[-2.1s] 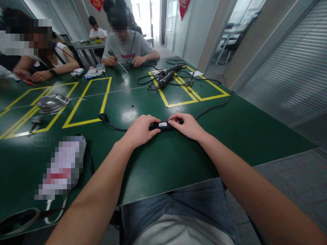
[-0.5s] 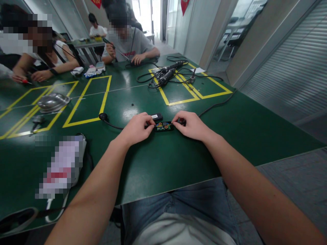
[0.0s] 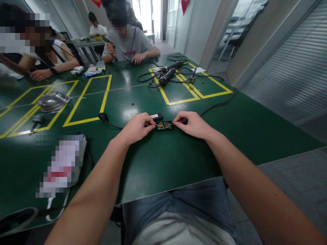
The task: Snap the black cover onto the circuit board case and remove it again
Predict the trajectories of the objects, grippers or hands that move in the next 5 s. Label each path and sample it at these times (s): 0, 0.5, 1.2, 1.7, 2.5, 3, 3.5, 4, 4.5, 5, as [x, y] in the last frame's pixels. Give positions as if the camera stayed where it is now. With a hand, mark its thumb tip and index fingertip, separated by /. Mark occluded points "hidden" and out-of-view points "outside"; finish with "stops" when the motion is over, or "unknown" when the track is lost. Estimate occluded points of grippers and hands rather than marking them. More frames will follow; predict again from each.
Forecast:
black cover with white label: [156, 116] [156, 117] [164, 121] [164, 123] [164, 118] [157, 117] [157, 117] [157, 117] [154, 117] [164, 122]
left hand: [153, 126]/[155, 128] [155, 124]/[154, 128] [159, 123]/[161, 120] [160, 128]/[161, 123] [156, 120]/[154, 115] [153, 125]/[153, 125] [154, 126]/[154, 127] [150, 125]/[153, 127] [150, 121]/[152, 112] [158, 126]/[164, 123]
right hand: [173, 124]/[173, 126] [173, 124]/[173, 126] [172, 118]/[169, 119] [168, 120]/[167, 122] [174, 119]/[169, 119] [170, 125]/[171, 124] [171, 124]/[171, 125] [174, 122]/[172, 124] [174, 123]/[171, 123] [173, 118]/[170, 120]

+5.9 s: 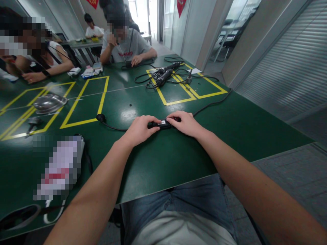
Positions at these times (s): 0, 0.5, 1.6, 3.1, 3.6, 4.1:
black cover with white label: [162, 123] [161, 123] [162, 123] [154, 117] stops
left hand: [157, 128]/[161, 124] [158, 128]/[161, 123] [157, 128]/[160, 121] [151, 125]/[152, 126] [148, 126]/[151, 127] [150, 121]/[151, 120]
right hand: [166, 120]/[164, 121] [165, 123]/[162, 118] [163, 127]/[162, 122] [170, 122]/[170, 124] stops

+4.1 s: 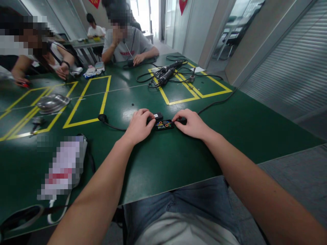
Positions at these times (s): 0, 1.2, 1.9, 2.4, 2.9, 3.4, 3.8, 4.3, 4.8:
black cover with white label: [157, 116] [165, 122] [165, 120] [155, 118] [156, 116] [156, 116] [156, 116] [154, 117] [149, 114]
left hand: [152, 121]/[153, 120] [161, 126]/[166, 122] [159, 125]/[162, 118] [150, 120]/[151, 120] [153, 127]/[155, 128] [151, 126]/[155, 128] [150, 126]/[154, 128] [152, 121]/[154, 116] [148, 119]/[149, 113]
right hand: [174, 123]/[171, 124] [169, 118]/[168, 120] [171, 117]/[169, 118] [171, 124]/[171, 124] [170, 124]/[170, 124] [172, 123]/[170, 125] stops

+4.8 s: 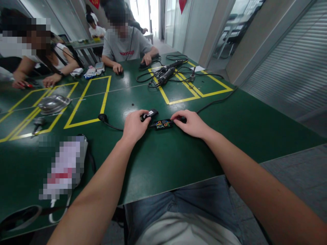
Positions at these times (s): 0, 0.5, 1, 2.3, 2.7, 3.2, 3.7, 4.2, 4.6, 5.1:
black cover with white label: [150, 114] [164, 122] [164, 122] [158, 116] [158, 116] [158, 116] [158, 116] [158, 116] [156, 116] [160, 114]
left hand: [149, 119]/[150, 113] [160, 128]/[164, 121] [161, 128]/[164, 121] [154, 126]/[155, 128] [150, 126]/[155, 123] [150, 125]/[153, 124] [149, 126]/[153, 124] [150, 126]/[153, 126] [145, 120]/[155, 116] [154, 120]/[156, 113]

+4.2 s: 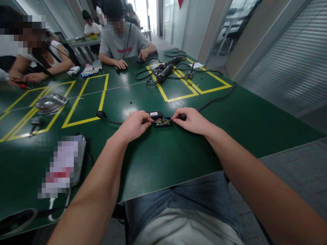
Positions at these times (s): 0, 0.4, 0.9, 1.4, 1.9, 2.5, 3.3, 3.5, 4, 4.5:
black cover with white label: [156, 114] [154, 114] [158, 111] [163, 120] [163, 119] [156, 113] [156, 113] [156, 113] [156, 114] [159, 112]
left hand: [148, 124]/[152, 124] [144, 118]/[154, 114] [152, 118]/[155, 111] [157, 124]/[162, 119] [158, 124]/[161, 118] [152, 123]/[152, 124] [150, 124]/[153, 125] [150, 124]/[153, 125] [150, 117]/[156, 116] [153, 119]/[156, 112]

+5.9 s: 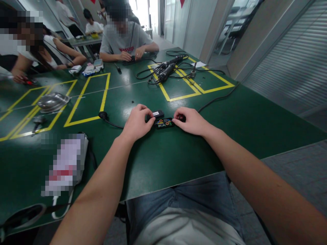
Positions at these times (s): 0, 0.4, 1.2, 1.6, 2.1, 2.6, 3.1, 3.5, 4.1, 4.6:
black cover with white label: [157, 114] [157, 114] [157, 114] [157, 114] [157, 114] [155, 114] [163, 116] [165, 122] [165, 122] [158, 115]
left hand: [153, 119]/[152, 120] [155, 124]/[154, 125] [152, 125]/[155, 126] [153, 126]/[155, 127] [153, 126]/[154, 128] [150, 117]/[154, 112] [157, 122]/[159, 113] [160, 128]/[163, 120] [161, 128]/[164, 120] [154, 120]/[151, 117]

